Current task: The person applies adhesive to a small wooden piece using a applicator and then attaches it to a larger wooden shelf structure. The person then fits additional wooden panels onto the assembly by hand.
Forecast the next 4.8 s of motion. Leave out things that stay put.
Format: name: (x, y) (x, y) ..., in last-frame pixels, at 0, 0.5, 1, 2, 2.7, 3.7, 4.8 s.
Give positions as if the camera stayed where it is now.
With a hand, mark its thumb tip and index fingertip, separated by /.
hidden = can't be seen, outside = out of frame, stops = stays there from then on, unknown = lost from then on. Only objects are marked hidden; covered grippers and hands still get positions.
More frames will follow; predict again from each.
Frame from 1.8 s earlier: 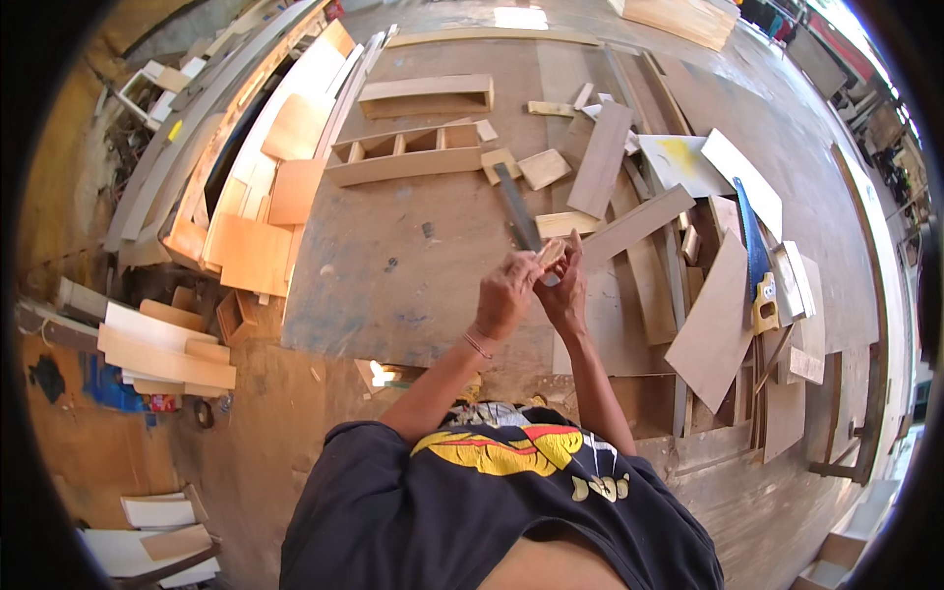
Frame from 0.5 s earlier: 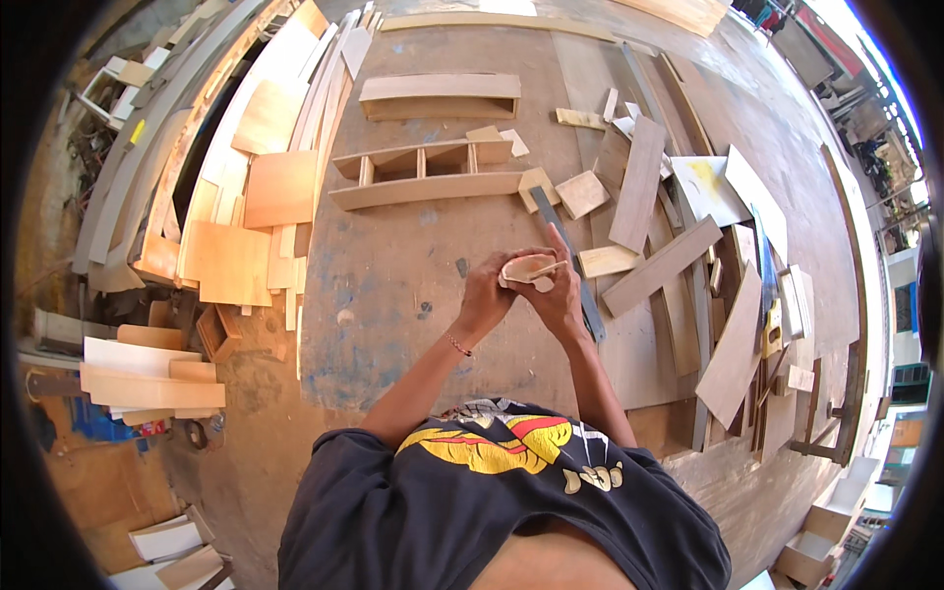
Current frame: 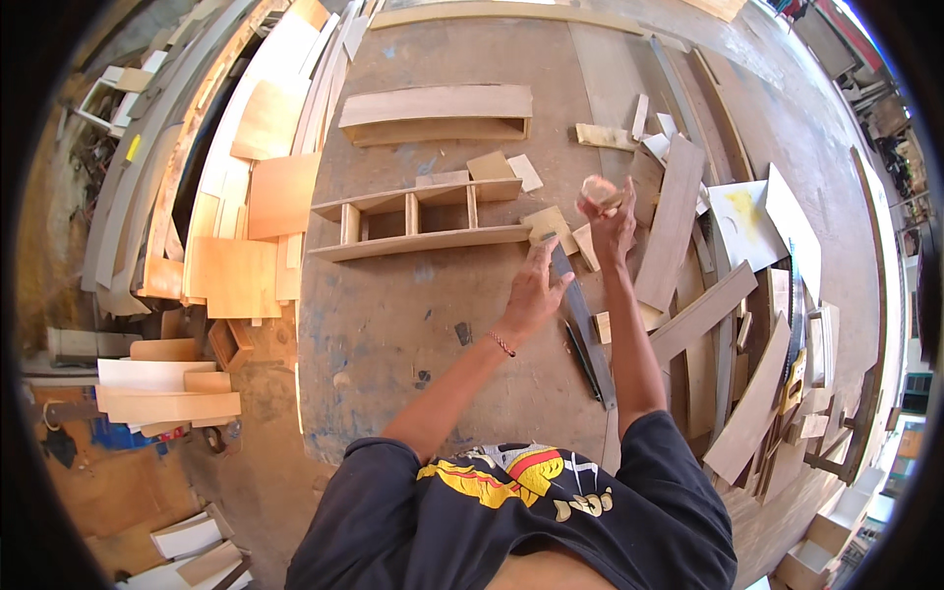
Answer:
wooden glue applicator stick: (608, 199) (596, 178) stops
left hand: (570, 276)/(557, 237) (563, 277)/(554, 243) (541, 338)/(540, 319) (673, 433)/(670, 432) (711, 416)/(701, 390) (692, 404)/(692, 398) (500, 367)/(499, 370)
right hand: (583, 201)/(628, 180) (583, 198)/(624, 178) (587, 316)/(585, 313) (701, 450)/(677, 425) (729, 471)/(726, 460) (701, 442)/(712, 430) (524, 372)/(524, 355)

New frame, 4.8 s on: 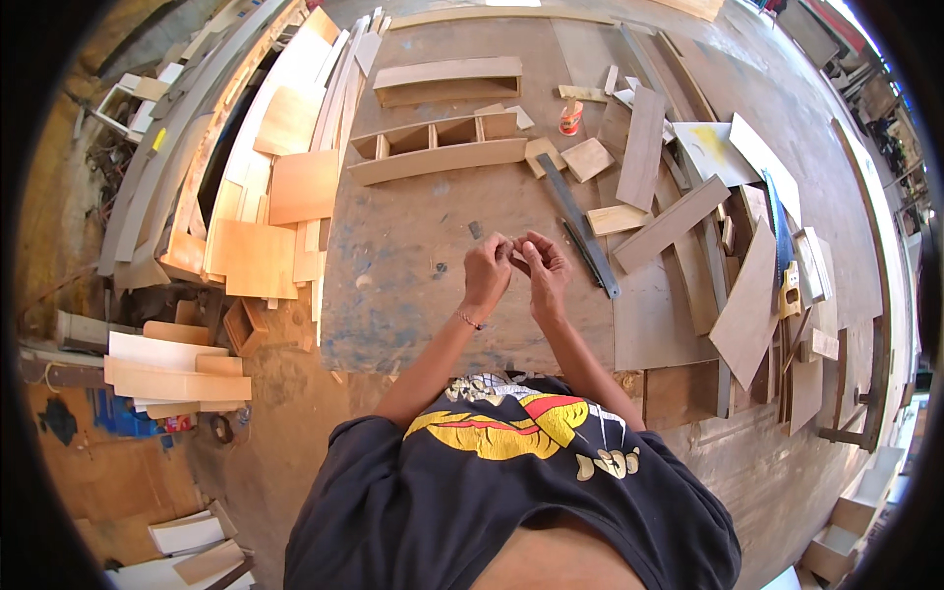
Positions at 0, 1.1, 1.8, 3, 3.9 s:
wooden shelf frame with dividers: (435, 147) (435, 147) (435, 175) (426, 197) hidden
left hand: (508, 243)/(507, 249) (496, 157)/(482, 148) (462, 200)/(467, 133) (321, 194)/(345, 185) unknown
right hand: (528, 243)/(527, 234) (538, 169)/(543, 162) (525, 190)/(532, 177) (545, 166)/(520, 160) unknown

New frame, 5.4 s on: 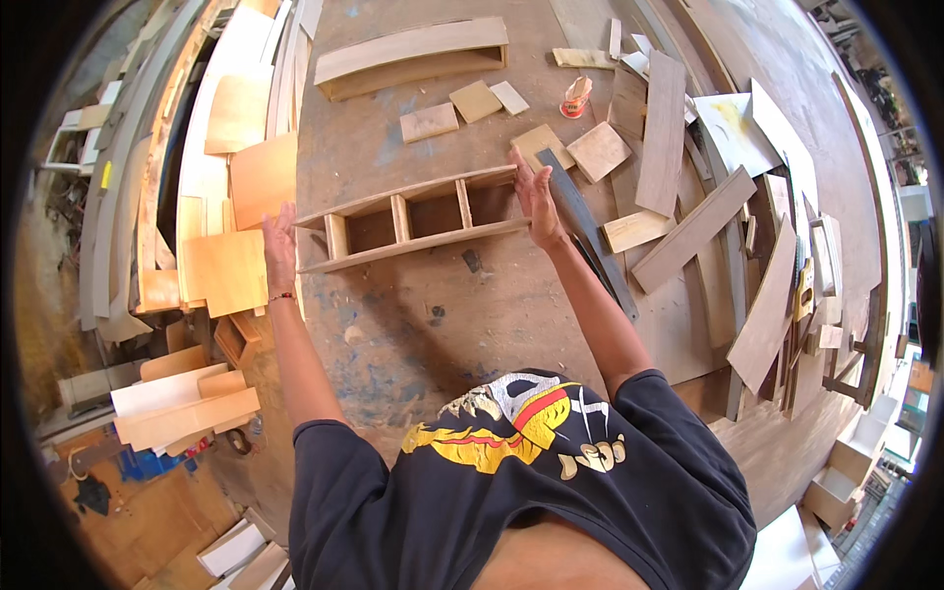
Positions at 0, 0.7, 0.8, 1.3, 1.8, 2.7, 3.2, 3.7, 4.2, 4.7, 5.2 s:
wooden glue applicator stick: (581, 90) (581, 90) (581, 90) (590, 97) (599, 105) (607, 103) (618, 105) (593, 141) (542, 195) (527, 182) (520, 176)
left hand: (264, 217)/(287, 201) (461, 118)/(448, 103) (471, 135)/(459, 119) (563, 130)/(553, 86) (583, 125)/(573, 97) (581, 123)/(571, 93) (582, 128)/(560, 96) (548, 131)/(523, 87) (491, 190)/(486, 175) (482, 172)/(484, 163) (478, 173)/(482, 165)
right hand: (552, 171)/(516, 153) (593, 164)/(619, 138) (590, 166)/(617, 140) (573, 93)/(583, 96) (599, 120)/(600, 109) (621, 115)/(619, 102) (642, 120)/(636, 115) (598, 168)/(595, 162) (545, 228)/(551, 203) (544, 217)/(547, 192) (538, 206)/(545, 180)

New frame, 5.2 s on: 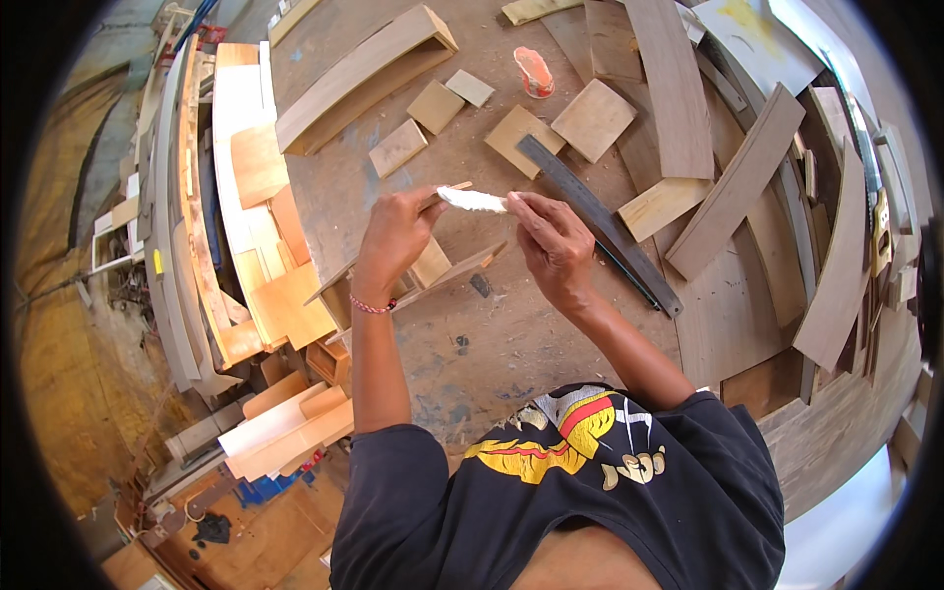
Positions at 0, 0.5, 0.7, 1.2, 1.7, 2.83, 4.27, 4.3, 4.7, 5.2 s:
wooden glue applicator stick: (479, 202) (487, 196) (498, 192) (484, 190) (471, 170) (462, 181) (493, 174) (491, 176) (472, 195) (517, 181)
left hand: (443, 205)/(447, 192) (438, 205)/(439, 189) (435, 208)/(434, 191) (434, 207)/(433, 190) (435, 206)/(434, 191) (442, 215)/(439, 193) (442, 214)/(433, 198) (441, 214)/(433, 198) (455, 223)/(449, 208) (456, 188)/(424, 197)
right hand: (519, 222)/(511, 196) (522, 221)/(514, 195) (531, 216)/(523, 191) (521, 213)/(511, 190) (497, 214)/(496, 196) (498, 195)/(491, 183) (518, 200)/(517, 195) (517, 200)/(516, 194) (512, 201)/(508, 195) (537, 207)/(541, 201)

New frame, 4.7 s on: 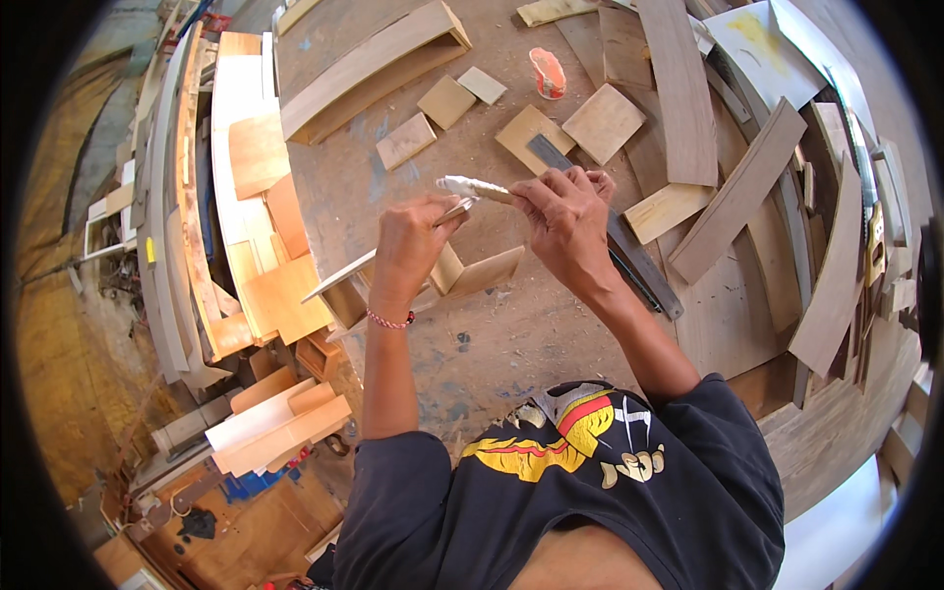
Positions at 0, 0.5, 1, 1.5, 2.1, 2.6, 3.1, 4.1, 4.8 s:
wooden glue applicator stick: (484, 190) (526, 180) (550, 166) (514, 130) (541, 139) (557, 149) (570, 155) (540, 210) (541, 207)
wooden shelf frame with dividers: (415, 277) (409, 251) (411, 248) (409, 248) (412, 245) (416, 242) (422, 238) (427, 231) (417, 232)
thin tan plywood square: (534, 140) (534, 140) (534, 140) (508, 179) stops
left hand: (465, 218)/(459, 203) (465, 184)/(432, 191) (468, 179)/(439, 188) (470, 175)/(435, 187) (472, 174)/(447, 182) (480, 172)/(459, 180) (491, 166)/(470, 170) (511, 224)/(500, 215) (494, 224)/(487, 211)
right hand: (523, 198)/(520, 193) (545, 206)/(549, 201) (560, 194)/(564, 190) (530, 150)/(538, 151) (554, 162)/(557, 165) (568, 174)/(574, 170) (580, 184)/(584, 182) (558, 236)/(564, 234) (559, 236)/(564, 231)

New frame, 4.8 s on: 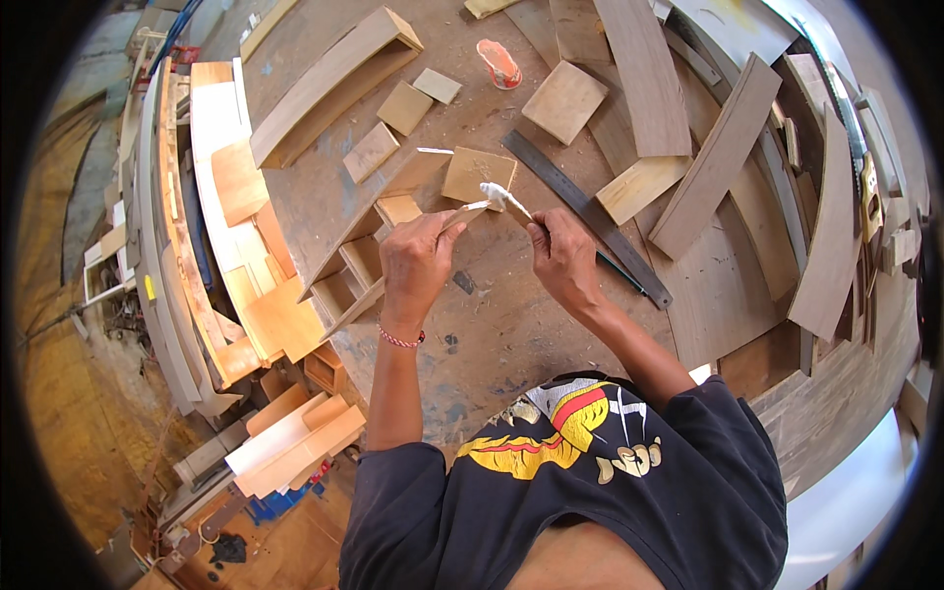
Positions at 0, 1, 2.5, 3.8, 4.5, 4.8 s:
wooden glue applicator stick: (509, 201) (500, 210) (520, 200) (506, 57) (516, 56) (514, 57)
left hand: (460, 225)/(452, 213) (463, 225)/(453, 212) (463, 222)/(455, 212) (488, 222)/(471, 204) (471, 240)/(450, 210) (488, 238)/(467, 205)
right hand: (531, 227)/(536, 222) (523, 238)/(528, 230) (538, 220)/(544, 218) (516, 70)/(524, 64) (547, 57)/(557, 37) (575, 126)/(596, 84)

